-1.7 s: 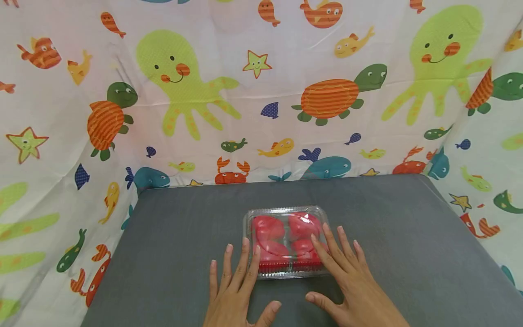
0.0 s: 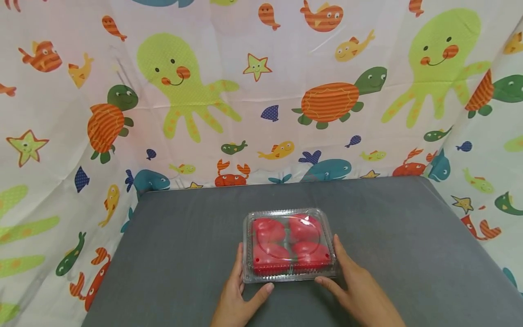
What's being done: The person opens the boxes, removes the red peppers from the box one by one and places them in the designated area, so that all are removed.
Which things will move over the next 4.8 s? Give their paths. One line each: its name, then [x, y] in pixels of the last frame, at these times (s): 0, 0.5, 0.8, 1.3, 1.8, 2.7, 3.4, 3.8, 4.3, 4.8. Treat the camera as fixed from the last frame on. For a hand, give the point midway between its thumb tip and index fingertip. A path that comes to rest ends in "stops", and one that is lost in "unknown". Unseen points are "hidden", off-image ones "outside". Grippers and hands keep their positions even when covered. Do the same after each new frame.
left hand: [257, 259] [256, 260] [255, 261] [255, 260] [256, 260] [251, 256] [250, 251] stops
right hand: [325, 257] [325, 258] [326, 258] [326, 257] [326, 257] [329, 258] [334, 253] [335, 248] [337, 236] [336, 217]

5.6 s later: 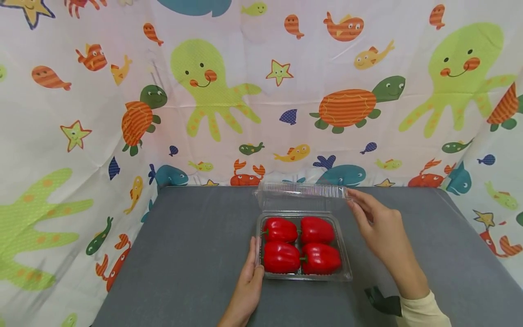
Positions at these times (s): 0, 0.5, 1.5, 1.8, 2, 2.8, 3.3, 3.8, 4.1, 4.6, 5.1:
clear plastic clamshell box: [302, 233] [303, 230] [301, 223] stops
right hand: [349, 199] [345, 193] [337, 186] [336, 187] [336, 189] [332, 193] [330, 194] [329, 195] [329, 197] [331, 200] [324, 214]

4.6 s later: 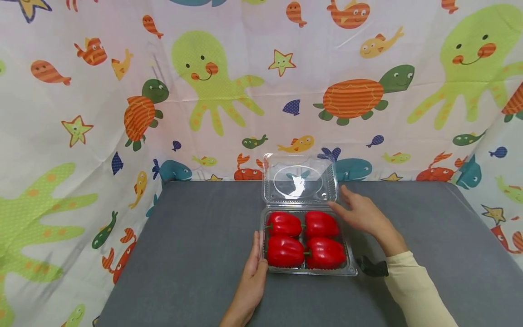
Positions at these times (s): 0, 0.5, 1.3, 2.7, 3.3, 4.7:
right hand: [336, 195] [328, 209] [320, 248] [319, 249] [321, 250] [324, 248]

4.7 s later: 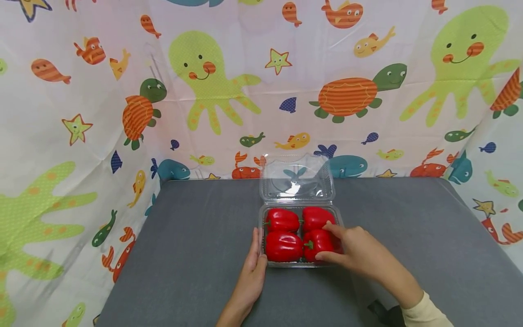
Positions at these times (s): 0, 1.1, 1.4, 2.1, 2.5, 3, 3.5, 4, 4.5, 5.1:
red bell pepper: [321, 245] [323, 243] [326, 238] [345, 216] [355, 209] [365, 203] [367, 201] [363, 201] [357, 202] [356, 203]
right hand: [321, 243] [325, 239] [328, 233] [347, 213] [357, 208] [364, 204] [365, 201] [361, 201] [356, 201] [356, 199]

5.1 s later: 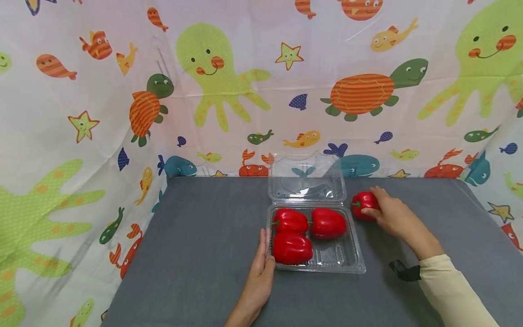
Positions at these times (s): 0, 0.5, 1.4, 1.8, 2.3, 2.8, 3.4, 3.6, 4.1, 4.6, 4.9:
red bell pepper: [293, 249] [293, 249] [293, 249] [293, 249] [291, 250] [291, 250] [294, 249] [294, 248] [296, 245] [307, 237] [318, 227]
right hand: [367, 201] [364, 196] [286, 245] [286, 245] [285, 247] [286, 247] [291, 247] [293, 246] [296, 244] [306, 237] [318, 228]

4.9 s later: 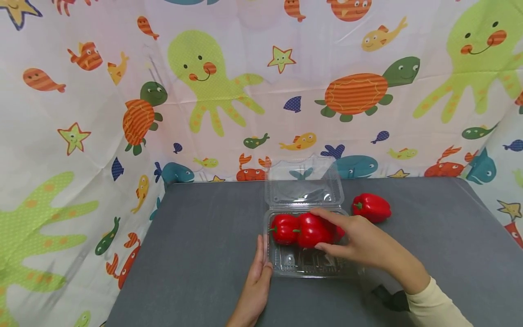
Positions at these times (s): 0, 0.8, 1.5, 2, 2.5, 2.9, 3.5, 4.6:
red bell pepper: [315, 231] [340, 216] [366, 207] [378, 205] [391, 204] [402, 202] [413, 203] [419, 210]
right hand: [315, 231] [341, 217] [366, 208] [379, 206] [390, 204] [401, 202] [409, 201] [415, 208]

